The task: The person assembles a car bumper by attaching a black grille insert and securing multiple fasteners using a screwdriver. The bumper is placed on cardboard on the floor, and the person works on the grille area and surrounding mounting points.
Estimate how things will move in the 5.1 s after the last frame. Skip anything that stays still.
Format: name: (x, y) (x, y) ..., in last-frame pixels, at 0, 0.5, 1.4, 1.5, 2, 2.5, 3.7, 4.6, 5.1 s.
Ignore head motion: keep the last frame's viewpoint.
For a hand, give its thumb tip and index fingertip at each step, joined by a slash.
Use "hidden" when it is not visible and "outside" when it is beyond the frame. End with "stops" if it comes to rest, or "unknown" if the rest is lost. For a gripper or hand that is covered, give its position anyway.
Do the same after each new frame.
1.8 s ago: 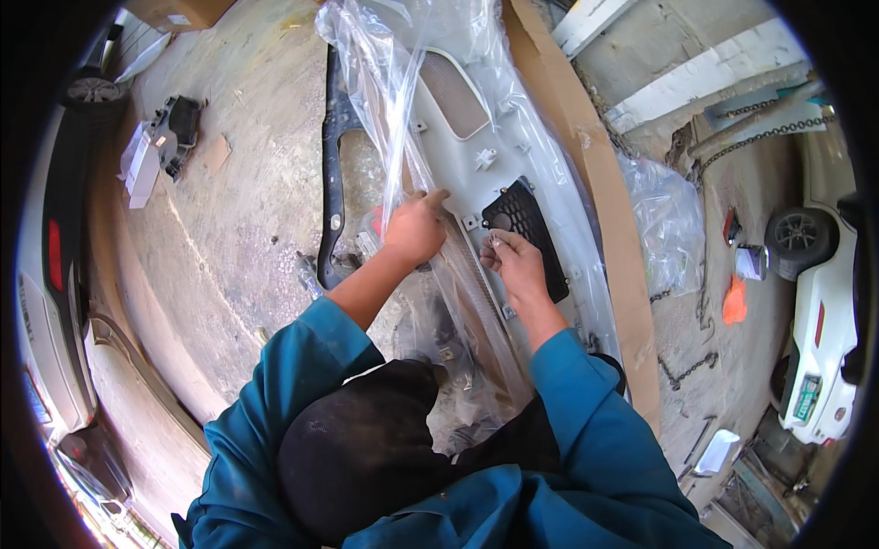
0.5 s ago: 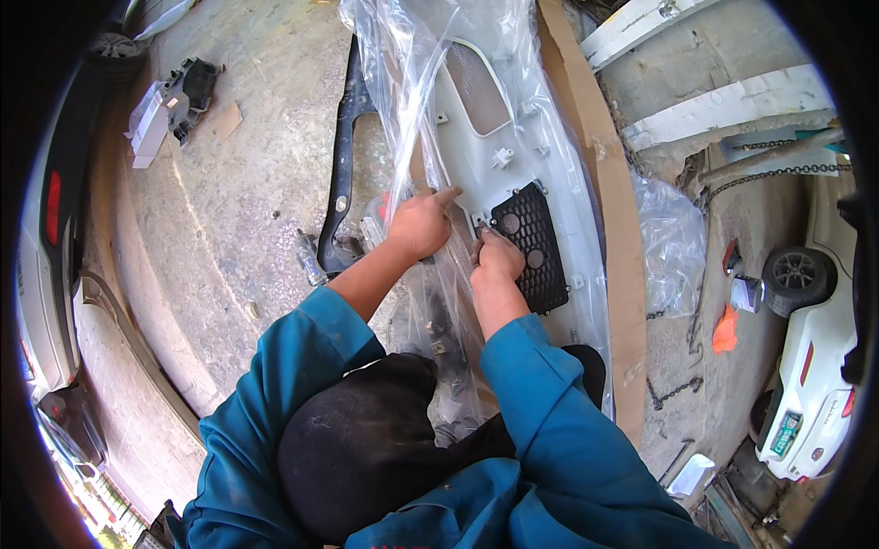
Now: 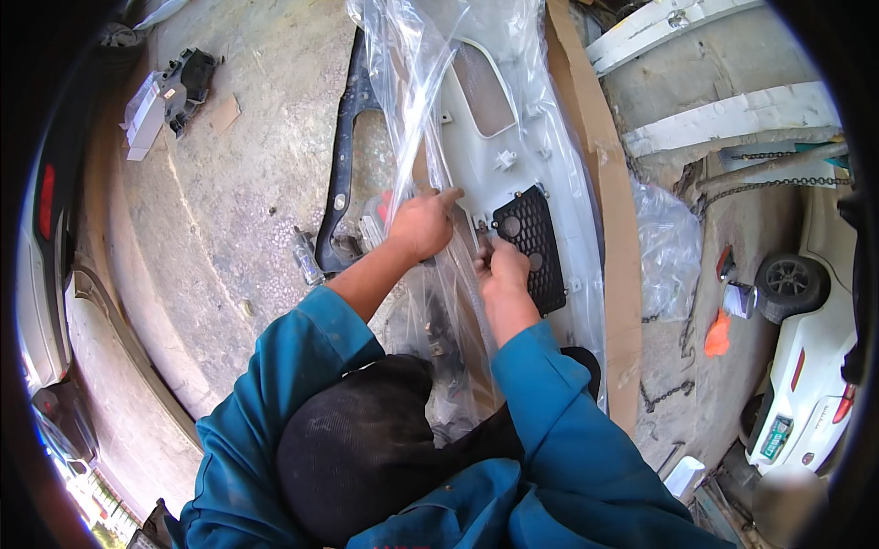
yellow-shaft screwdriver: hidden hidden hidden hidden hidden hidden hidden (612, 527) (518, 322)
small metal fastener clip: (482, 228) (483, 227) (480, 225) (480, 223) (476, 224) (462, 242) stops
left hand: (447, 214)/(459, 194) (449, 214)/(459, 197) (452, 217)/(456, 202) (452, 217)/(457, 202) (454, 217)/(455, 204) (452, 216)/(453, 198) (434, 167)/(411, 158) (422, 244)/(416, 216) (427, 251)/(429, 228)
right hand: (492, 235)/(487, 237) (490, 232)/(486, 232) (490, 231)/(484, 230) (491, 231)/(483, 229) (484, 227)/(484, 228) (490, 244)/(480, 242) (468, 465)/(473, 465) (585, 511)/(588, 504) (487, 331)/(490, 321)

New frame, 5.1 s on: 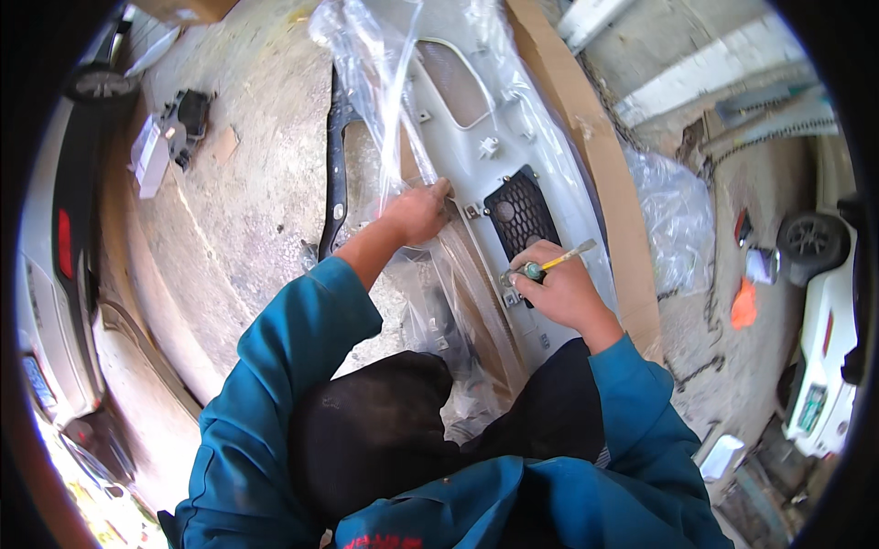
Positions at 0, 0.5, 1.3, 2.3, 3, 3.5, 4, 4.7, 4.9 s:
yellow-shaft screwdriver: (548, 265) (519, 187) (515, 238) (451, 256) (456, 248) (450, 250) (455, 246) stops
left hand: (447, 216)/(447, 195) (448, 213)/(451, 194) (453, 212)/(449, 195) (447, 308)/(436, 272) (434, 310)/(434, 273) (422, 314)/(433, 294) (431, 317)/(438, 306) (428, 316)/(425, 309) (431, 311)/(428, 307)
right hand: (518, 279)/(520, 268) (483, 207)/(480, 199) (492, 238)/(508, 243) (449, 251)/(431, 272) (453, 238)/(428, 253) (446, 242)/(424, 257) (453, 240)/(436, 261) (456, 236)/(436, 261) (459, 233)/(438, 259)

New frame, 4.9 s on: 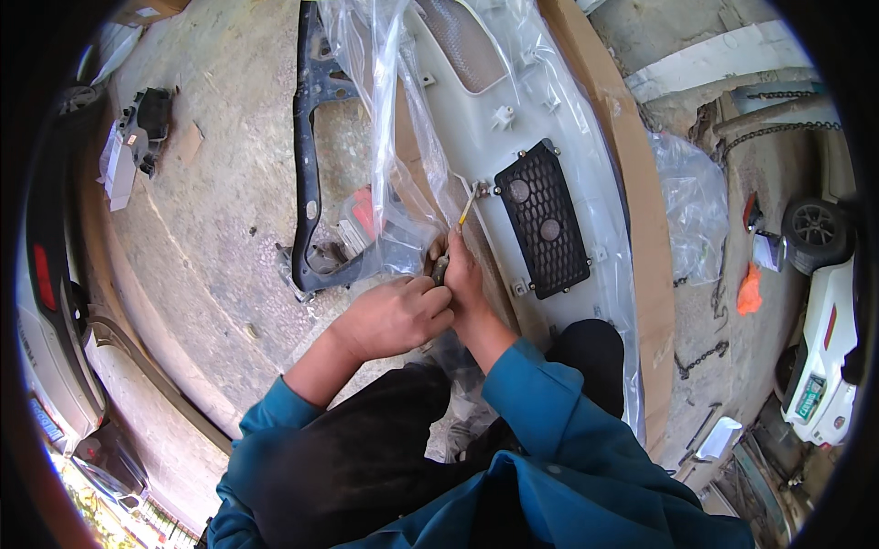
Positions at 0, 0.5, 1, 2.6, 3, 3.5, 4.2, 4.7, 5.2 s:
yellow-shaft screwdriver: (455, 236) (515, 265) (565, 194) (527, 206) (553, 214) (667, 375) (581, 392) (595, 366) (656, 393)
white car bumper with black grilles: (540, 221) (540, 221) (540, 221) (540, 221) (540, 221) (540, 221) (540, 221) (538, 275) (530, 240)
left hand: (430, 324)/(427, 320) (445, 287)/(438, 257) (477, 225)/(472, 194) (448, 216)/(440, 211) (446, 217)/(441, 212) (448, 202)/(448, 165) (431, 182)/(425, 175) (440, 219)/(430, 211) (428, 115)/(409, 101)
right hand: (457, 226)/(434, 258) (497, 258)/(492, 274) (538, 190)/(533, 199) (506, 205)/(511, 208) (535, 208)/(535, 223) (665, 351)/(658, 362) (582, 383)/(580, 385) (590, 360)/(600, 356) (654, 372)/(652, 369)

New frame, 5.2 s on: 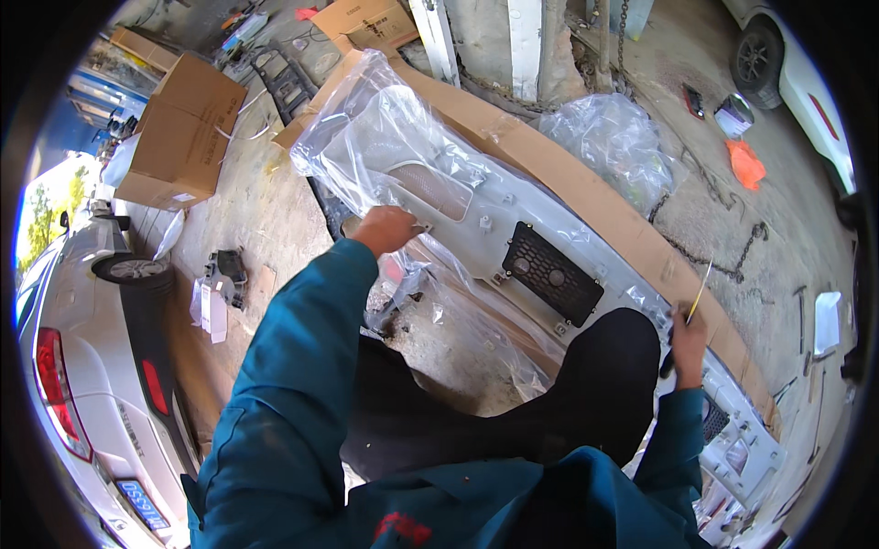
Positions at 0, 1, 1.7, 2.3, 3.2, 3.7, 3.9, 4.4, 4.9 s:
yellow-shaft screwdriver: (687, 323) (486, 244) (474, 240) (459, 240) (459, 240) (459, 241) (454, 239) (457, 237) (461, 235)
right hand: (673, 308)/(673, 307) (465, 232)/(466, 229) (459, 226)/(457, 225) (445, 234)/(447, 237) (445, 233)/(446, 237) (446, 237)/(451, 242) (439, 233)/(442, 241) (444, 234)/(446, 240) (449, 233)/(456, 238)

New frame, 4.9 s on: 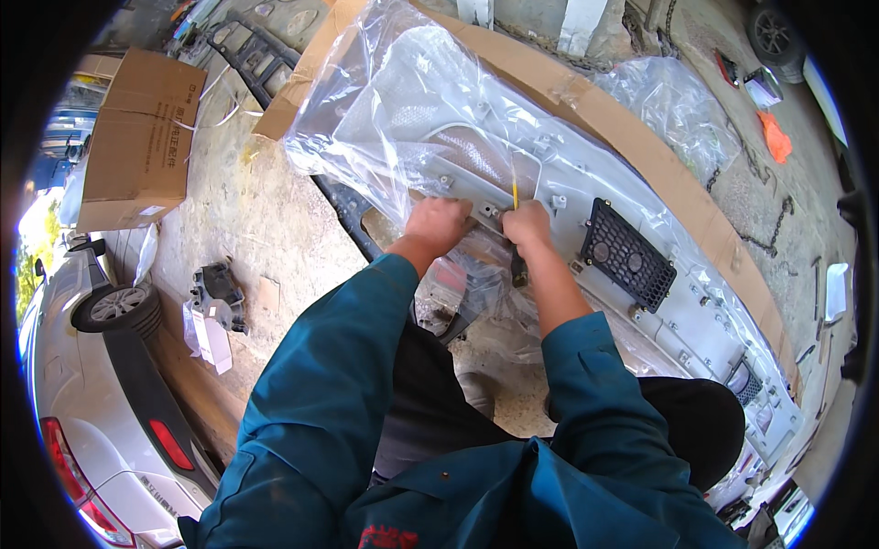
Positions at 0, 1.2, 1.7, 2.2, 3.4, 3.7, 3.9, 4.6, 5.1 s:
yellow-shaft screwdriver: (516, 215) (509, 213) (500, 213) (495, 217) (517, 216) (540, 232) (536, 232) stops
left hand: (474, 219)/(459, 217) (473, 220)/(459, 217) (473, 221)/(460, 218) (472, 221)/(461, 218) (483, 224)/(466, 216) (503, 219)/(473, 208) (503, 219)/(474, 208) (492, 211)/(468, 208) (474, 190)/(457, 183)
right hand: (502, 213)/(510, 219) (498, 215)/(505, 213) (498, 220)/(500, 217) (502, 225)/(501, 222) (512, 217)/(505, 214) (530, 228)/(520, 223) (526, 227)/(519, 224) stops

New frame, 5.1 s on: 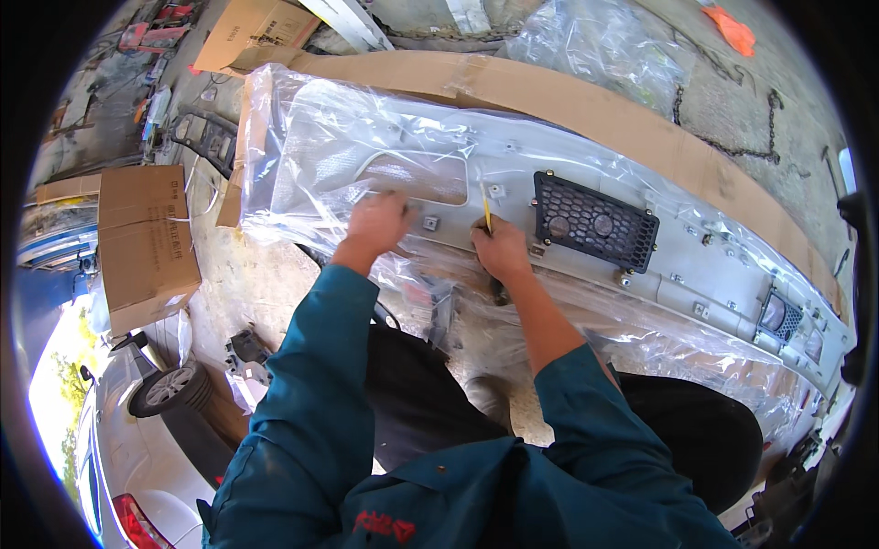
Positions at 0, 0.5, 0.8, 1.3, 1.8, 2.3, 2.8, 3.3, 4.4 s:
yellow-shaft screwdriver: (490, 231) (468, 250) (501, 274) (552, 249) (512, 149) (548, 113) (523, 53) (406, 99) (369, 209)
white car bumper with black grilles: (563, 222) (550, 225) (558, 226) (568, 228) (554, 223) (555, 225) (565, 224) (556, 248) (516, 242)
clear plastic bumper wrap: (312, 159) (312, 159) (312, 159) (323, 158) (333, 153) (347, 130) (360, 115) (312, 184) (289, 185)
left hand: (414, 208)/(399, 207) (352, 234)/(347, 229) (400, 245)/(393, 243) (354, 215)/(356, 206) (251, 207)/(243, 219) (307, 205)/(296, 195) (322, 183)/(318, 194) (330, 220)/(336, 248) (338, 249)/(308, 213)
right hand: (477, 231)/(477, 228) (470, 258)/(472, 249) (510, 276)/(507, 271) (545, 258)/(551, 243) (513, 156)/(515, 136) (520, 122)/(520, 98) (499, 52)/(512, 61) (387, 119)/(392, 89) (342, 238)/(336, 224)

